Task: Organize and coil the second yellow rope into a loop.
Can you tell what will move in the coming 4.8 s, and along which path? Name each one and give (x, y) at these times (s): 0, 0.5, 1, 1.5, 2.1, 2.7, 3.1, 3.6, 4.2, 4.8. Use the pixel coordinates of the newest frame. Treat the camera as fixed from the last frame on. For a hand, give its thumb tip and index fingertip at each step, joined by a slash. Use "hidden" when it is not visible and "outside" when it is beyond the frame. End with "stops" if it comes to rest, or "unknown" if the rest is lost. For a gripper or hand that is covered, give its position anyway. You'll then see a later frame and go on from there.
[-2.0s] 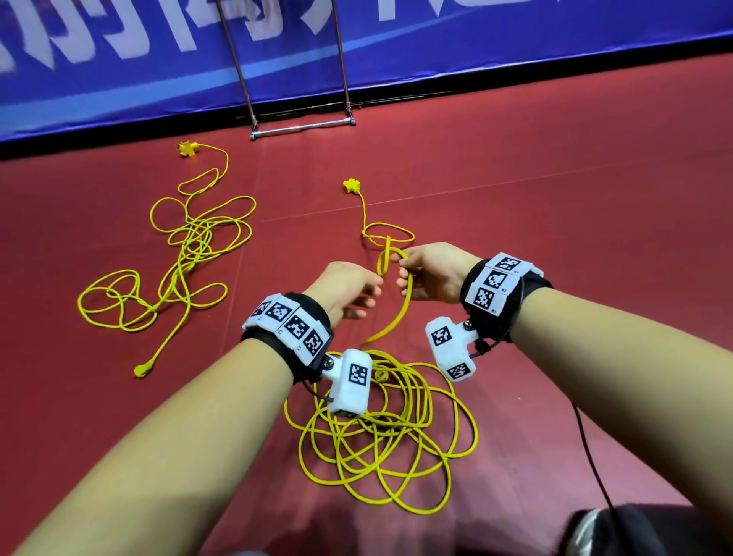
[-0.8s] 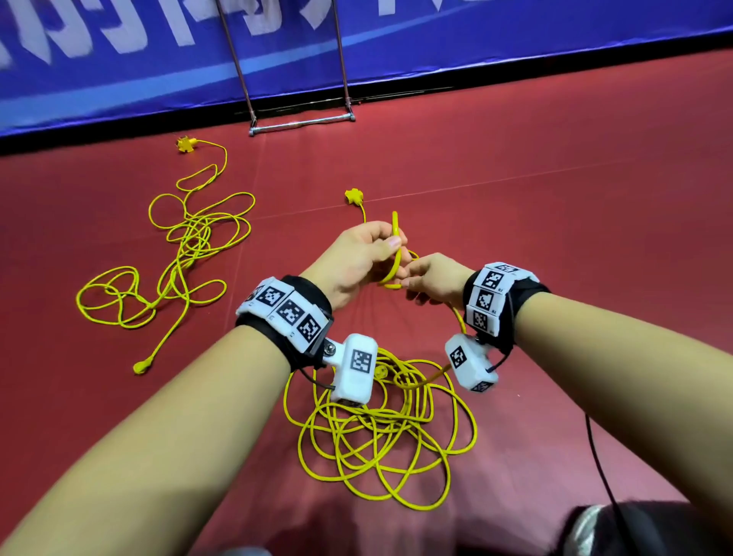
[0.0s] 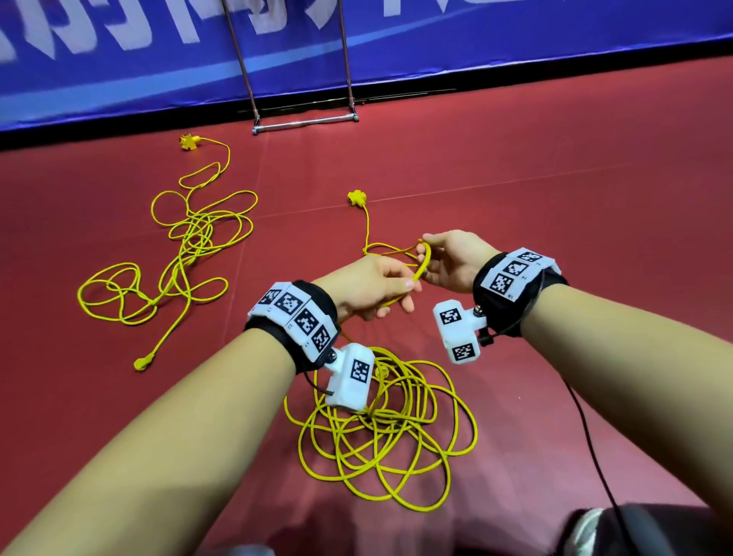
left hand: (409, 280)/(416, 290) (362, 264)/(371, 283) (362, 264)/(371, 265) (405, 306)/(419, 304) (352, 265)/(362, 269) (403, 292)/(421, 293) (406, 298)/(427, 299) (385, 333)/(394, 330) (346, 286)/(340, 267) (350, 294)/(346, 288)
right hand: (424, 237)/(420, 241) (402, 266)/(384, 253) (391, 291)/(375, 293) (416, 259)/(408, 269) (385, 319)/(370, 319) (430, 261)/(431, 280) (432, 329)/(432, 326) (439, 287)/(425, 268) (400, 264)/(379, 242) (404, 261)/(384, 234)

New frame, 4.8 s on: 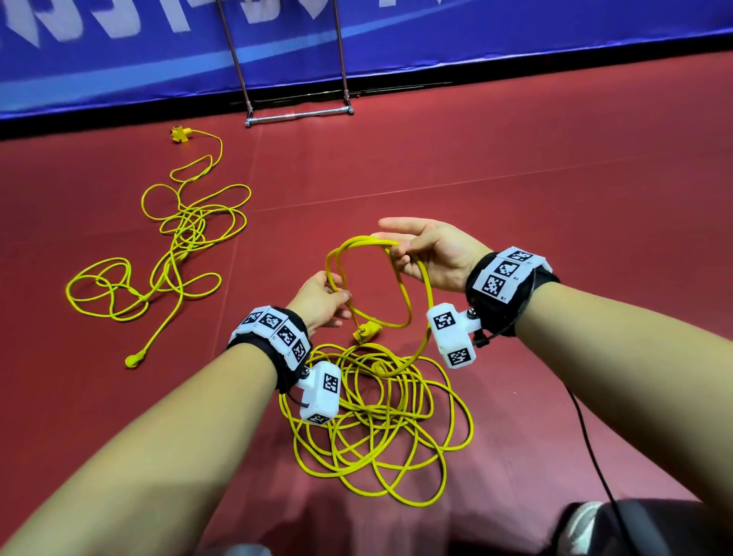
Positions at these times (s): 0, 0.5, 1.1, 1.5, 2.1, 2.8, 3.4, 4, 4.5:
left hand: (346, 290)/(342, 283) (335, 259)/(344, 266) (362, 262)/(369, 270) (368, 255)/(378, 265) (338, 279)/(350, 290) (375, 273)/(378, 289) (324, 278)/(332, 284) (376, 342)/(385, 345) (367, 260)/(379, 266)
right hand: (401, 256)/(380, 228) (416, 256)/(400, 231) (384, 270)/(360, 255) (377, 259)/(381, 254) (396, 217)/(399, 219) (372, 295)/(385, 293) (392, 234)/(393, 248) (433, 195)/(422, 205) (395, 208)/(381, 217)

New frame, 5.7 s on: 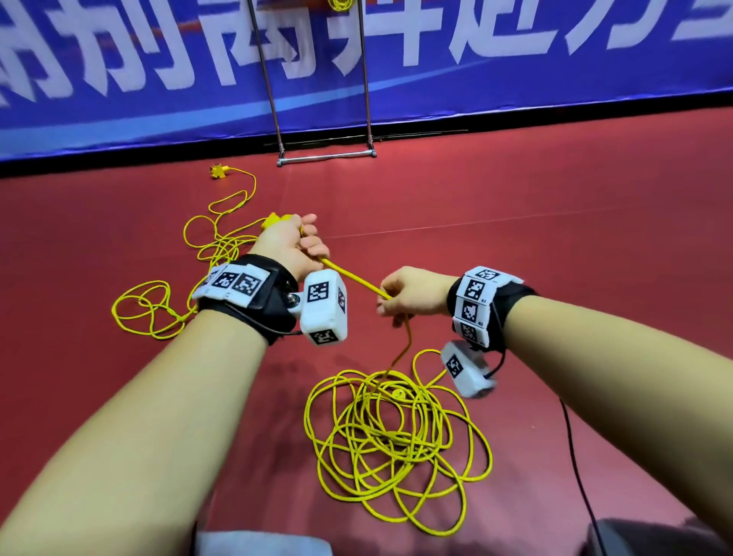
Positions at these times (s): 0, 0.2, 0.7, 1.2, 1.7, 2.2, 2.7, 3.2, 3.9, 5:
yellow extension cord: (396, 434) (398, 437) (411, 433) (410, 430) (408, 425) (407, 419) (405, 419) (406, 417) (400, 415) (401, 412)
left hand: (300, 223)/(315, 219) (280, 213)/(304, 217) (290, 199)/(310, 196) (284, 177)/(313, 186) (331, 184)/(354, 202) (364, 208)/(380, 221) (351, 204)/(365, 212) (370, 223)/(371, 233) (324, 193)/(341, 200) (326, 197)/(341, 209)
right hand: (381, 311)/(386, 308) (402, 320)/(406, 323) (434, 339)/(430, 342) (449, 333)/(439, 327) (433, 303)/(450, 301) (423, 256)/(412, 240) (419, 264)/(415, 259) (397, 263)/(369, 237) (427, 217)/(426, 226) (406, 214)/(392, 215)

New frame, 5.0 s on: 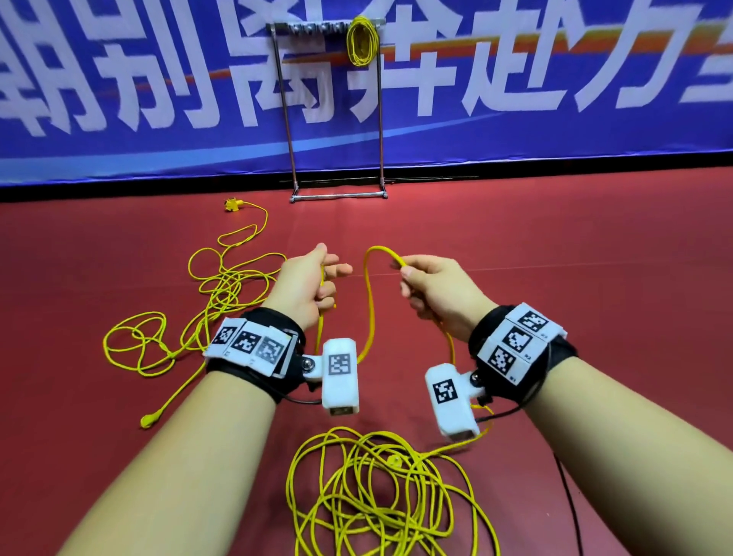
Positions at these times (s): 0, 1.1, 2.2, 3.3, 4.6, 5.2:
left hand: (322, 247)/(337, 260) (353, 254)/(372, 279) (293, 249)/(319, 253) (296, 228)/(319, 243) (372, 259)/(380, 272) (382, 279)/(388, 283)
right hand: (406, 270)/(391, 270) (387, 277)/(381, 275) (379, 358)/(382, 369) (426, 329)/(444, 353) (402, 297)/(394, 294) (389, 293)/(384, 281)

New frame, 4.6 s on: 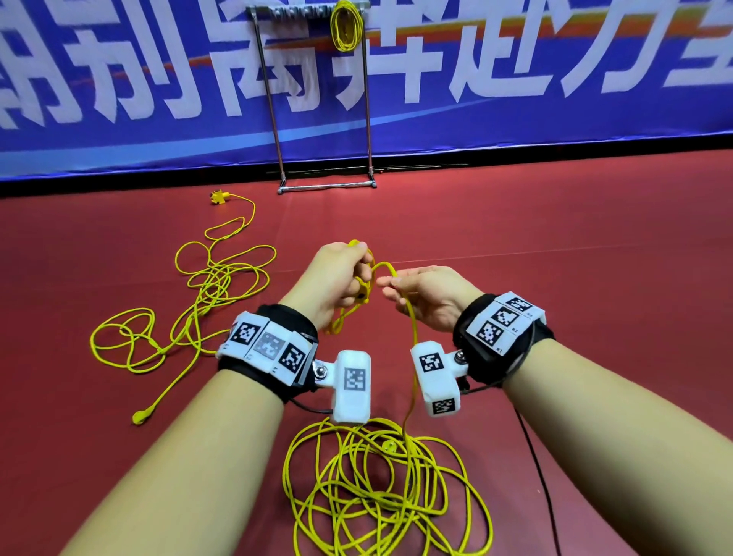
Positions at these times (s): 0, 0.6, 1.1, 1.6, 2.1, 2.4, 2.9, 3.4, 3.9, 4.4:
left hand: (360, 246)/(369, 259) (371, 267)/(378, 271) (351, 259)/(354, 267) (321, 250)/(333, 261) (326, 261)/(331, 266) (319, 252)/(322, 255) (297, 222)/(303, 232) (347, 249)/(348, 263) (368, 258)/(371, 282) (379, 265)/(380, 287)
right hand: (392, 284)/(384, 281) (379, 280)/(373, 269) (364, 291)/(354, 271) (358, 309)/(334, 310) (352, 323)/(353, 330) (364, 346)/(365, 344) (393, 337)/(399, 346) (383, 338)/(370, 297) (393, 271)/(394, 279) (407, 276)/(405, 290)

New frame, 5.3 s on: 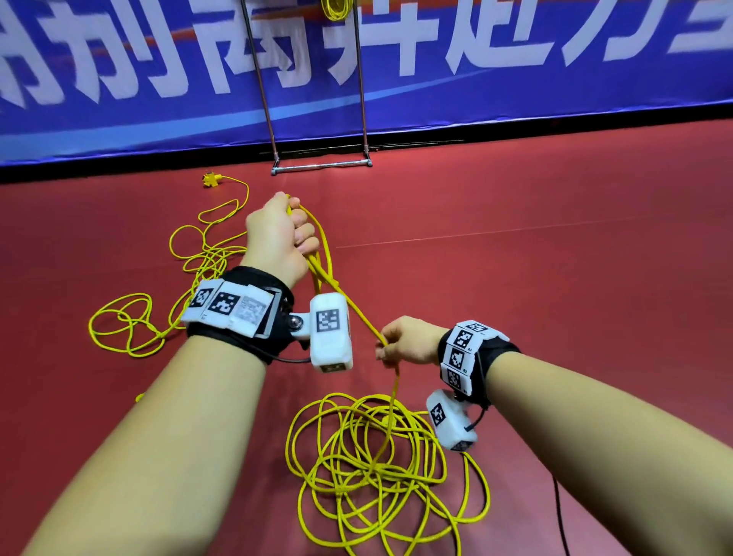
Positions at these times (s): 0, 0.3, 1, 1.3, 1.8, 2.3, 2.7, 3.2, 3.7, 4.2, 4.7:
left hand: (283, 200)/(296, 204) (273, 192)/(283, 197) (336, 206)/(349, 220) (323, 215)/(336, 225) (292, 210)/(308, 220) (339, 209)/(348, 222) (353, 214)/(361, 229) (356, 220)/(376, 241) (350, 233)/(362, 250) (345, 241)/(353, 250) (314, 233)/(324, 238)
right hand: (377, 353)/(380, 357) (389, 326)/(401, 351) (375, 267)/(376, 266) (369, 293)/(352, 255) (388, 273)/(390, 280) (403, 280)/(386, 257) (390, 268)/(381, 247) (387, 265)/(373, 235) (378, 262)/(368, 251) (368, 281)/(361, 257) (360, 313)/(364, 300)

